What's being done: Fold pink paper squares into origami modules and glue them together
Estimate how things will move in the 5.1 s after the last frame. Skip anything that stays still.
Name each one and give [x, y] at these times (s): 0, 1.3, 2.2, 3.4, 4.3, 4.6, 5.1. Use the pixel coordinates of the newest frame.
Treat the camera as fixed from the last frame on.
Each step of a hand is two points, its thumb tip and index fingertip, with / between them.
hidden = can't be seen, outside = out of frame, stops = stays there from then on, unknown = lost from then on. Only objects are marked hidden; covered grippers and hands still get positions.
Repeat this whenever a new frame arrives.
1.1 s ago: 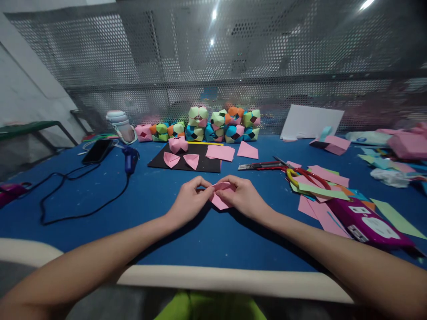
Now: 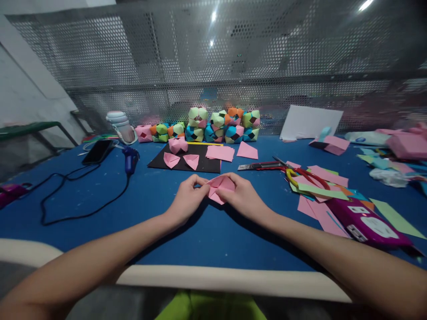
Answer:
pink folded paper module: [218, 188] [214, 192] [212, 193] [213, 194] [213, 197] stops
left hand: [209, 186]/[208, 188] [217, 192]/[214, 192] [213, 179]/[211, 190] [210, 179]/[211, 190] [214, 191]/[215, 194] [212, 183]/[215, 191] [213, 184]/[213, 189]
right hand: [221, 189]/[216, 182] [223, 186]/[220, 188] [223, 189]/[209, 186] [218, 187]/[219, 194] stops

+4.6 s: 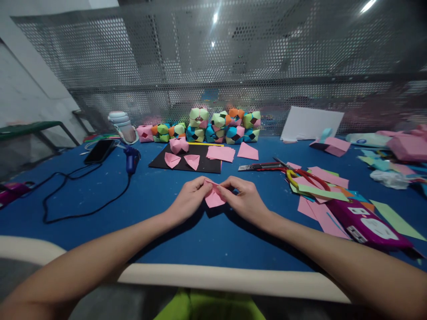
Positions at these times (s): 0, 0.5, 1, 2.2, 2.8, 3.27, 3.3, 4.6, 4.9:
right hand: [218, 188]/[219, 195] [218, 189]/[218, 196] [217, 189]/[212, 185] [218, 188]/[214, 192] [217, 188]/[211, 193] [221, 185]/[216, 190] stops

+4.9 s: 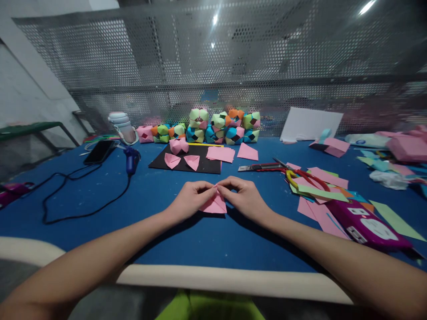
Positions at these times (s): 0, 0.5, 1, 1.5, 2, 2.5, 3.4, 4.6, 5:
right hand: [219, 188]/[215, 191] [219, 189]/[217, 195] [217, 190]/[217, 198] [219, 190]/[219, 199] [217, 190]/[218, 199] [216, 191]/[216, 198] [216, 194]/[216, 202] [216, 190]/[218, 200] [218, 188]/[213, 191]

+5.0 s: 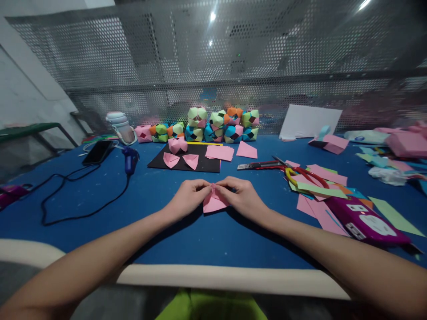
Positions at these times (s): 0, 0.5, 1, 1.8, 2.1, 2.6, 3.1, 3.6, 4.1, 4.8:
left hand: [214, 188]/[216, 196] [214, 187]/[212, 197] [216, 185]/[216, 192] [217, 190]/[214, 196] [218, 191]/[214, 198] [215, 196]/[214, 201] [215, 188]/[212, 191] [213, 185]/[213, 192] [212, 188]/[213, 193] [212, 188]/[216, 190]

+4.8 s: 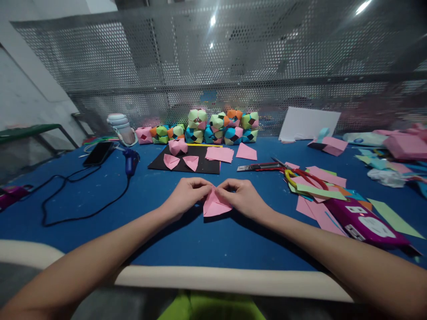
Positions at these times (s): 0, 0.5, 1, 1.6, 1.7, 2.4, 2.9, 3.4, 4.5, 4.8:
pink folded paper module: [214, 204] [213, 207] [214, 210] [212, 199] [212, 197] [214, 192] [213, 196] [217, 202] [178, 171] [177, 174]
left hand: [212, 190]/[216, 191] [211, 189]/[213, 195] [213, 192]/[216, 198] [211, 186]/[216, 188] [210, 185]/[216, 188] [213, 186]/[211, 191] [214, 195]/[206, 195] [214, 201]/[208, 199] [180, 172]/[182, 170] [179, 173]/[178, 170]
right hand: [217, 190]/[216, 196] [217, 193]/[216, 200] [218, 195]/[219, 201] [216, 190]/[217, 201] [216, 189]/[217, 197] [216, 192]/[223, 202] [212, 193]/[217, 202] [220, 188]/[216, 196] [192, 161]/[191, 161] [196, 158]/[195, 161]

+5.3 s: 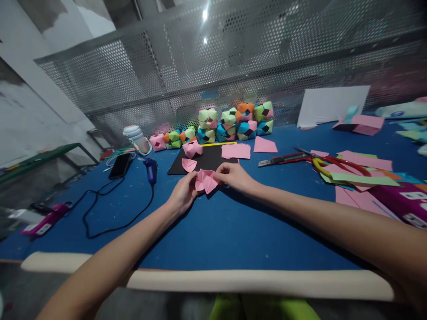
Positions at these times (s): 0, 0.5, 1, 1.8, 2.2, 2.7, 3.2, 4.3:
pink folded paper module: [201, 181] [205, 184] [207, 188] [210, 192] [210, 191] [212, 190] [214, 196] [216, 196]
pink folded paper module: [209, 181] [210, 180] [212, 182] [212, 185] [214, 186] [216, 185] [217, 191] [220, 194]
left hand: [200, 173]/[205, 174] [204, 181]/[206, 173] [212, 185]/[208, 179] [212, 186]/[207, 185] [212, 189]/[214, 190] [216, 190]/[218, 184] [212, 193]/[211, 195] [218, 190]/[218, 190]
right hand: [214, 176]/[216, 178] [215, 178]/[219, 181] [214, 182]/[219, 187] [214, 183]/[217, 187] [216, 182]/[217, 186] [218, 187]/[214, 185] [214, 183]/[210, 188] [215, 181]/[212, 184]

